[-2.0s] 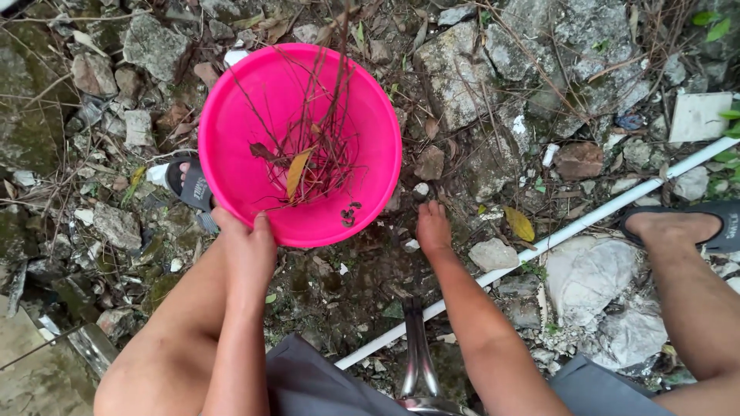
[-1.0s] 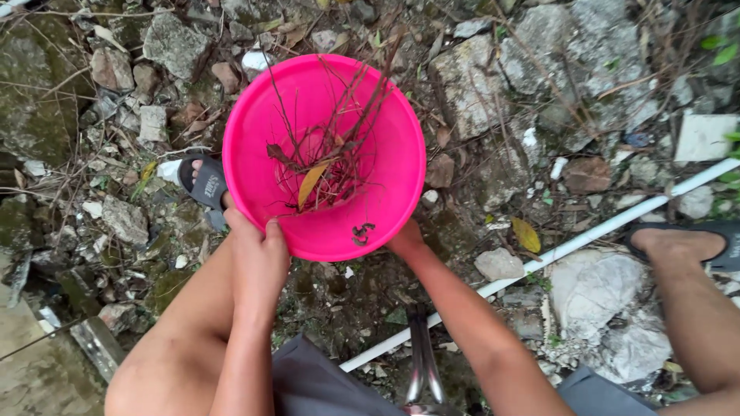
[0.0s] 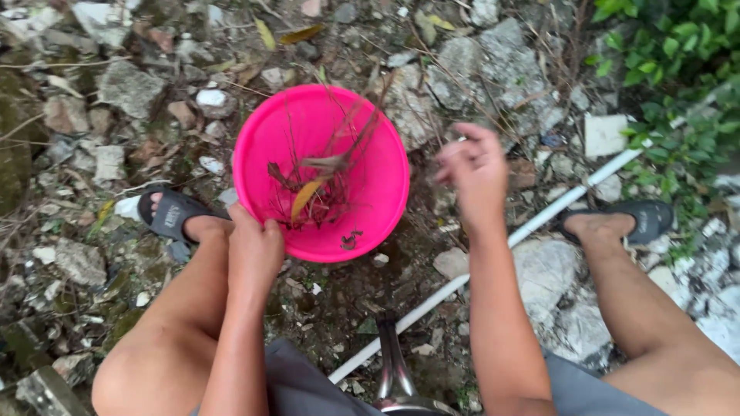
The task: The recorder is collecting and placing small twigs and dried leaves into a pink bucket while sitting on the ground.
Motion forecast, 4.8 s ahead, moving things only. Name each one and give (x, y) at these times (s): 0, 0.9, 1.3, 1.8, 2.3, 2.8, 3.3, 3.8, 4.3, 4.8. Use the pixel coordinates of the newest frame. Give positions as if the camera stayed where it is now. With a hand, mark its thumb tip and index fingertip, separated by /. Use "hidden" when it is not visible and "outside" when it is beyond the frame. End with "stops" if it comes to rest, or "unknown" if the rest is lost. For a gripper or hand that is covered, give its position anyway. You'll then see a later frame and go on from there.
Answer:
pink plastic bucket: (321, 173) (341, 165) (336, 168) (345, 169) (341, 164) (344, 167) (346, 168) (344, 165) (343, 167) (338, 167)
broad yellow leaf: (468, 232) (466, 233) (512, 211) (347, 179) (344, 167) (345, 171) (346, 173) (352, 169) (351, 170) (347, 172)
narrow curled brown leaf: hidden hidden hidden hidden hidden hidden (452, 166) (341, 141) stops
left hand: (267, 219)/(246, 209) (287, 208)/(263, 194) (282, 209)/(260, 196) (292, 208)/(271, 199) (289, 207)/(269, 193) (294, 206)/(272, 198) (297, 207)/(275, 199) (295, 205)/(272, 194) stops
right hand: (440, 158)/(450, 129) (473, 240)/(480, 235) (508, 219)/(516, 224) (480, 164)/(477, 157) (477, 248)/(482, 231) (483, 247)/(486, 241) (467, 194)/(469, 181) (490, 245)/(491, 231) (489, 244)/(494, 242) (435, 186)/(435, 161)

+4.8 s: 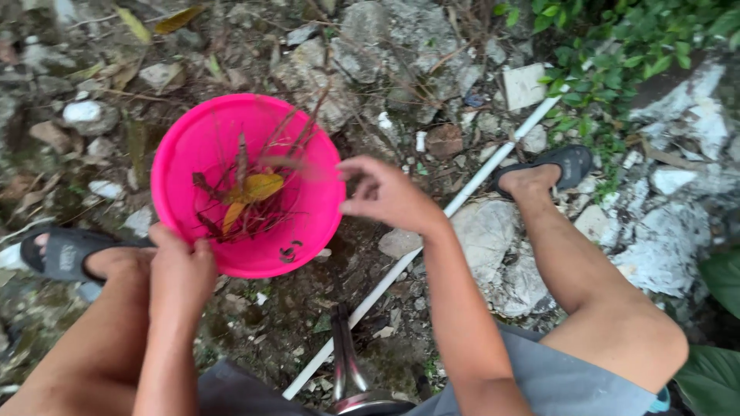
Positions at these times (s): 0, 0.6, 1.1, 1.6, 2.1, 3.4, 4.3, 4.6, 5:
pink plastic bucket: (249, 185) (257, 181) (273, 179) (268, 184) (266, 181) (262, 184) (262, 180) (264, 182) (257, 180)
broad yellow leaf: (261, 187) (274, 182) (290, 178) (282, 185) stops
narrow curled brown leaf: (242, 158) (256, 155) (271, 149) (264, 155) (261, 156) (256, 155) stops
left hand: (201, 238)/(171, 231) (209, 229)/(181, 217) (216, 226)/(192, 212) (213, 229)/(187, 214) (211, 228)/(186, 215) (209, 231)/(182, 222) (210, 229)/(183, 218) (212, 228)/(185, 222) (207, 230)/(178, 220)
right hand: (351, 194)/(349, 166) (427, 205)/(434, 191) (434, 190)/(443, 188) (356, 187)/(348, 159) (405, 189)/(405, 177) (421, 150)/(418, 148) (432, 187)/(431, 189) (371, 147)/(371, 145) (421, 156)/(418, 149)

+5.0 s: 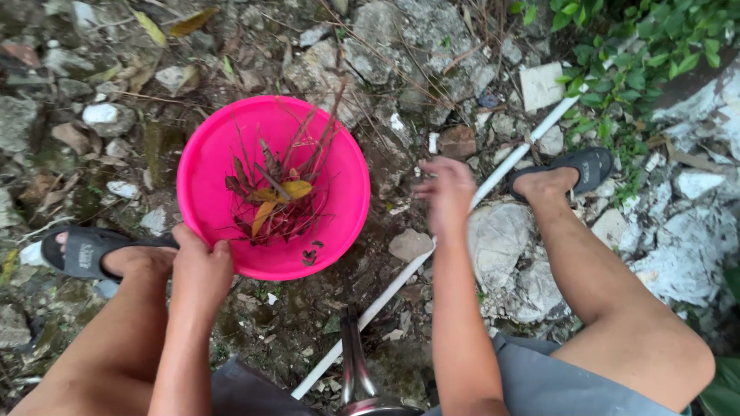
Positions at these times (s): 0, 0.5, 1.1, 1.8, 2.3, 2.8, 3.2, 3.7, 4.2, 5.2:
left hand: (222, 238)/(193, 227) (224, 235)/(197, 223) (224, 233)/(200, 225) (223, 239)/(198, 232) (216, 236)/(191, 231) (214, 233)/(191, 227) (214, 236)/(189, 232) (217, 241)/(190, 236) (206, 242)/(180, 237) (210, 242)/(188, 234)
right hand: (440, 165)/(436, 158) (428, 221)/(457, 201) (428, 219)/(431, 225) (334, 200)/(330, 190) (411, 195)/(416, 192) (404, 198)/(405, 201) (410, 157)/(409, 162) (282, 204)/(290, 183) (432, 194)/(432, 191) (395, 202)/(398, 192)

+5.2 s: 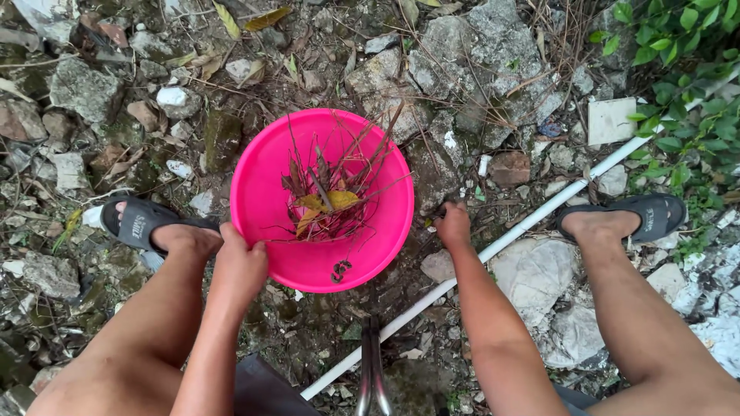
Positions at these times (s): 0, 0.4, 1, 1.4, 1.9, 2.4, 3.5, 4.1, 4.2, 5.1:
pink plastic bucket: (321, 200) (316, 199) (311, 201) (292, 198) (288, 198) (288, 200) (287, 197) (289, 199) (286, 201) (297, 194)
broad yellow leaf: (341, 201) (336, 199) (332, 202) (316, 198) (308, 194) (310, 198) (305, 193) (310, 196) (311, 199) (317, 193)
short gray-brown stick: (320, 191) (315, 191) (312, 196) (294, 192) (284, 189) (287, 194) hidden hidden hidden hidden
left hand: (258, 242)/(238, 231) (254, 241)/(234, 228) (250, 243)/(229, 232) (234, 246)/(212, 235) (231, 246)/(214, 239) (232, 251)/(213, 248) (230, 244)/(211, 240) (234, 250)/(213, 243) (231, 251)/(211, 243) (239, 245)/(217, 240)
right hand: (438, 220)/(442, 211) (439, 220)/(445, 217) (401, 207)/(402, 196) (436, 160)/(438, 158) (425, 154)/(429, 152) (355, 190)/(352, 176) (394, 171)/(397, 172) (343, 204)/(344, 194) (356, 181)/(354, 172) (387, 148)/(385, 146)

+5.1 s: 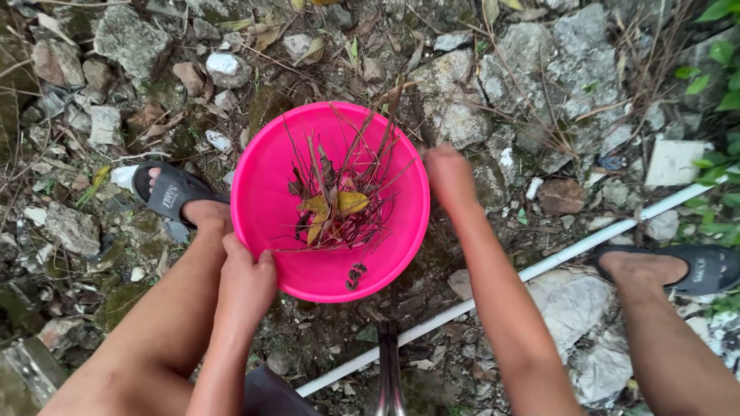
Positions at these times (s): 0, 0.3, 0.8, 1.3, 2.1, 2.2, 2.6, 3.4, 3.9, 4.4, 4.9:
pink plastic bucket: (331, 201) (327, 208) (323, 224) (277, 203) (280, 207) (285, 213) (277, 212) (275, 201) (262, 200) (261, 197) (275, 205)
broad yellow leaf: (351, 202) (347, 211) (346, 224) (300, 197) (298, 208) (301, 214) hidden hidden hidden hidden hidden
broad tan dried leaf: hidden hidden hidden hidden (456, 205) (465, 217) (300, 210) (289, 199) (284, 202) (284, 202) (297, 218)
left hand: (265, 248)/(243, 239) (262, 253)/(241, 247) (258, 268)/(236, 257) (230, 270)/(204, 259) (232, 265)/(207, 254) (234, 269)/(209, 258) (233, 273)/(211, 267) (226, 262)/(201, 248) (216, 262)/(193, 251) (215, 261)/(186, 248) (225, 259)/(206, 248)
right hand: (432, 159)/(430, 155) (691, 218)/(681, 207) (400, 271)/(409, 229) (415, 170)/(420, 156) (466, 200)/(463, 204) (478, 218)/(468, 226) (448, 160)/(446, 164) (397, 156)/(401, 163) (469, 172)/(476, 177) (413, 164)/(435, 155) (454, 180)/(457, 172)

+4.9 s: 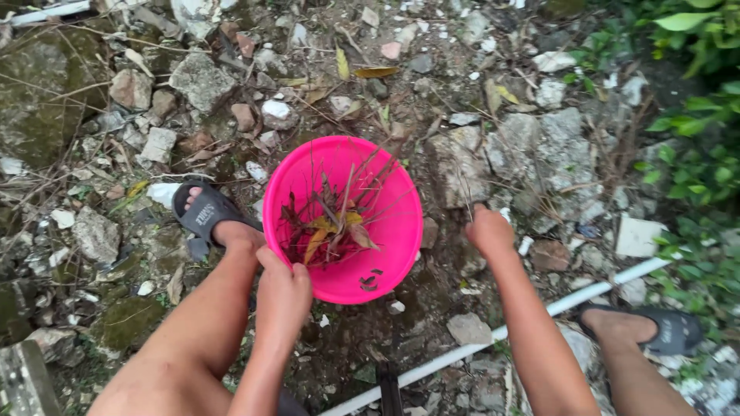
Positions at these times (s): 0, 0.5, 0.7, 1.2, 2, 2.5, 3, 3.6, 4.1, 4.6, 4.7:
pink plastic bucket: (342, 220) (349, 233) (355, 231) (337, 204) (365, 204) (391, 205) (394, 211) (395, 205) (392, 182) (411, 187) (404, 187)
broad yellow leaf: hidden hidden hidden hidden hidden hidden hidden hidden (409, 199) (429, 200) (423, 199)
broad tan dried leaf: (360, 233) (365, 252) (373, 253) (366, 217) (387, 220) (409, 225) (404, 234) hidden hidden hidden hidden
thin pale straight twig: (465, 196) (477, 255) (399, 260) (389, 215) (415, 222) (440, 230) (425, 244) (433, 240) (444, 218) (459, 220) (454, 221)
long brown twig: hidden hidden hidden (550, 178) (595, 218) (655, 270) (632, 216) (436, 174) hidden hidden hidden
left hand: (293, 263)/(276, 252) (301, 269)/(280, 260) (303, 266)/(283, 258) (293, 255)/(268, 244) (316, 246)/(299, 236) (340, 244)/(318, 234) (344, 244)/(323, 231) (346, 239)/(325, 227) (347, 238)/(323, 222) (372, 244)/(350, 226) (366, 246)/(345, 232)
right hand: (477, 223)/(479, 217) (489, 285)/(483, 274) (444, 288)/(440, 268) (494, 198)/(502, 176) (578, 170)/(576, 169) (553, 229)/(544, 225) (622, 206)/(612, 206) (354, 221)/(360, 222) (563, 269)/(559, 259) (533, 267)/(546, 253) (530, 266)/(535, 257)

